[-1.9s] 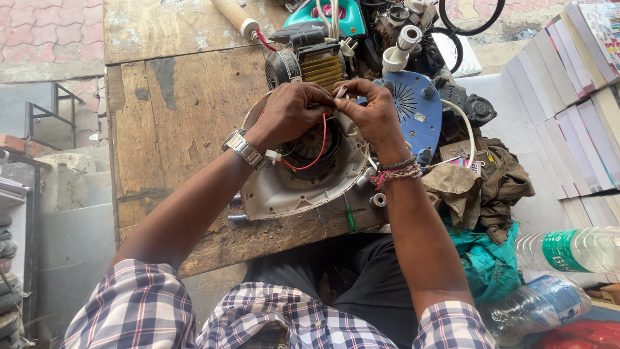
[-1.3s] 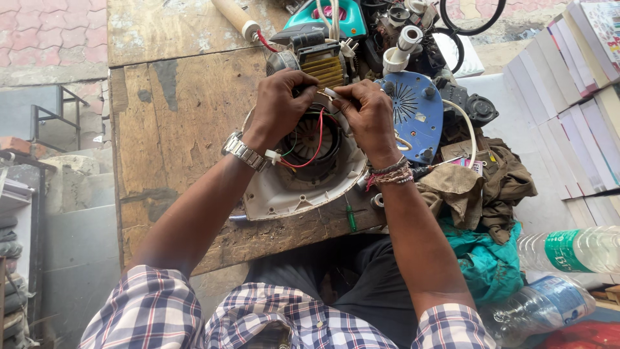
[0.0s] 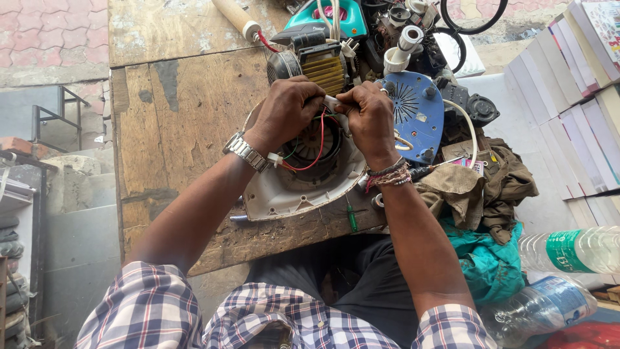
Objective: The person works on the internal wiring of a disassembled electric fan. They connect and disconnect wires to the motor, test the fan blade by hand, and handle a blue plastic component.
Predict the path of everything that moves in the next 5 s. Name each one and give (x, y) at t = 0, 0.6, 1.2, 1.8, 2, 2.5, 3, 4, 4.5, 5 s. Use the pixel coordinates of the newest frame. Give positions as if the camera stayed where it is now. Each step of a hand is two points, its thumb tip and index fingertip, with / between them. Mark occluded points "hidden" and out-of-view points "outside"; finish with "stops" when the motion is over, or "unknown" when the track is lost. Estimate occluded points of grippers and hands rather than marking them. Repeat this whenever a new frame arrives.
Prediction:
small white insulating sleeve: (331, 101) (329, 95) (323, 90) (324, 99) (325, 100) (329, 98) (333, 96) (328, 97) (331, 102) (333, 94)
left hand: (324, 97)/(325, 90) (318, 88)/(320, 80) (313, 76)/(316, 71) (323, 90)/(324, 81) (325, 93)/(328, 85) (330, 98)/(329, 94) (321, 77)/(320, 74) (322, 86)/(318, 87) (329, 96)/(325, 94) (324, 91)/(326, 85)

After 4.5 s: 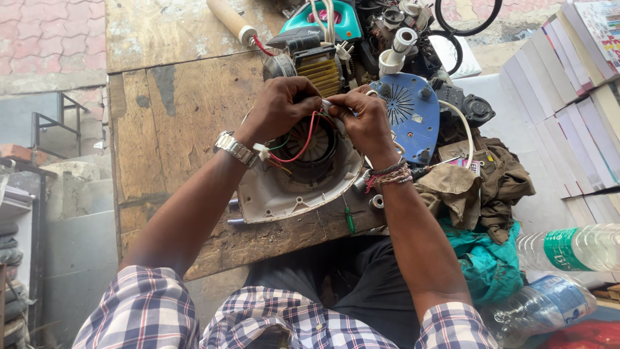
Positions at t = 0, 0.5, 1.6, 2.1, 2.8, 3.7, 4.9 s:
small white insulating sleeve: (326, 105) (328, 96) (322, 103) (312, 97) hidden hidden hidden
white plastic switch with red wires: (262, 151) (262, 151) (262, 151) (262, 151) (262, 151) (294, 117) (315, 128)
left hand: (325, 98)/(321, 97) (320, 94)/(322, 87) (321, 97)/(322, 91) (300, 93)/(302, 90) (296, 95)/(306, 86) (256, 162)/(245, 137) (311, 118)/(310, 113)
right hand: (332, 108)/(329, 96) (335, 102)/(333, 92) (327, 108)/(326, 97) (335, 112)/(328, 100) (349, 123)/(336, 115) (349, 117)/(350, 109) (330, 133)/(320, 111)

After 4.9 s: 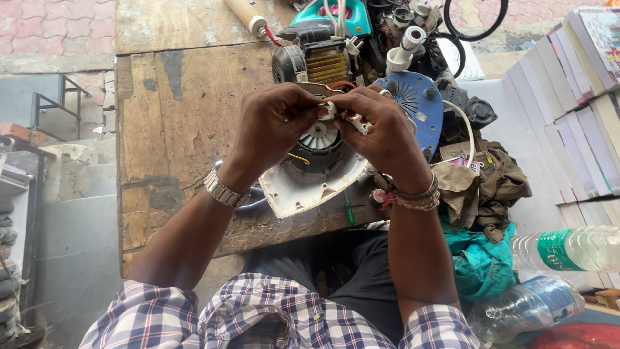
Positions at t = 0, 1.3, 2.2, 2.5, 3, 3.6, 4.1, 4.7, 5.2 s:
white plastic switch with red wires: (328, 111) (312, 183) (297, 181) (288, 176) (279, 151) (308, 117) (287, 90) (288, 92) (296, 97)
left hand: (319, 108)/(318, 103) (302, 192)/(304, 185) (295, 190)/(291, 184) (288, 183)/(284, 181) (281, 160)/(275, 152) (276, 118)/(278, 114) (287, 105)/(286, 90) (286, 100)/(273, 72) (294, 116)/(294, 106)
right hand: (337, 124)/(329, 102) (335, 112)/(337, 104) (319, 108)/(321, 100) (326, 100)/(328, 94) (316, 129)/(321, 114) (316, 124)/(315, 115) (311, 127)/(310, 107) (304, 120)/(305, 111) (305, 113)/(309, 109)

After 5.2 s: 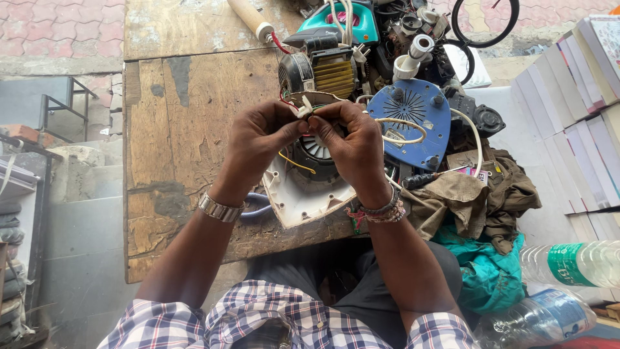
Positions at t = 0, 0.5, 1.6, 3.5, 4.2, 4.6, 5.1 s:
white plastic switch with red wires: (304, 109) (301, 108) (321, 111) (259, 78) (279, 72) (285, 89) (311, 115)
left hand: (300, 124)/(300, 115) (296, 121)/(296, 112) (308, 128)/(313, 110) (254, 90)/(241, 82) (275, 81)/(271, 64) (287, 93)/(282, 80) (316, 140)/(317, 104)
right hand: (312, 122)/(316, 117) (308, 127)/(311, 116) (318, 118)/(327, 88) unknown

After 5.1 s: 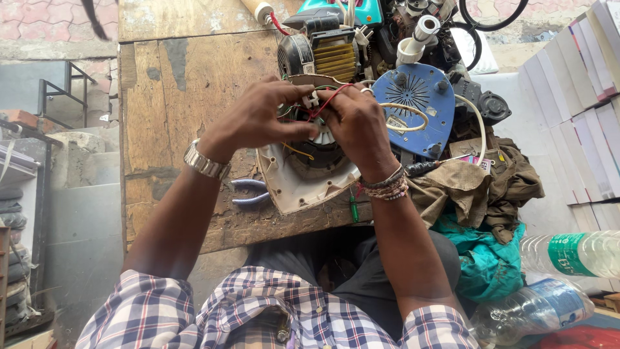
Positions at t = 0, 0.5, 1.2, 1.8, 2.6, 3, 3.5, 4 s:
white plastic switch with red wires: (310, 99) (300, 83) (312, 126) (275, 157) (275, 157) (275, 157) (264, 143) (266, 148)
left hand: (315, 125)/(317, 88) (298, 97)/(302, 81) (285, 72)/(285, 68) (307, 143)/(298, 118) (255, 137)/(250, 123) (283, 149)/(287, 129) (278, 142)/(269, 141) (268, 148)/(268, 137)
right hand: (318, 110)/(320, 90) (322, 108)/(327, 96) (317, 127)/(315, 123) (331, 132)/(328, 124) (364, 134)/(360, 125) (359, 140)/(360, 132) (347, 116)/(347, 97) (340, 106)/(345, 100)

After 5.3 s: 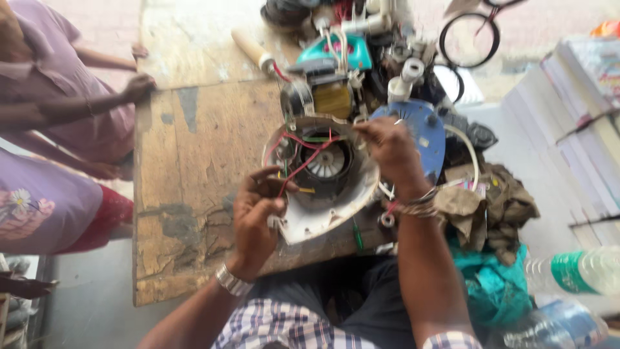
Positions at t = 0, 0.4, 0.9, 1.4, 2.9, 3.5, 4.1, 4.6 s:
white plastic switch with red wires: (275, 219) hidden hidden hidden (318, 139) (305, 122) (288, 101) (308, 121)
left hand: (281, 203)/(281, 168) (313, 208)/(320, 191) (315, 209)/(324, 193) (307, 192)/(313, 177) (308, 170)/(293, 149) (316, 151)/(304, 132) (282, 107)/(275, 92) (310, 128)/(312, 120)
right hand: (356, 135)/(353, 125) (378, 141)/(375, 135) (366, 142)/(370, 142) (352, 136)/(359, 123) (370, 96)/(369, 94) (338, 119)/(331, 122) (336, 134)/(331, 125) (365, 136)/(363, 114)

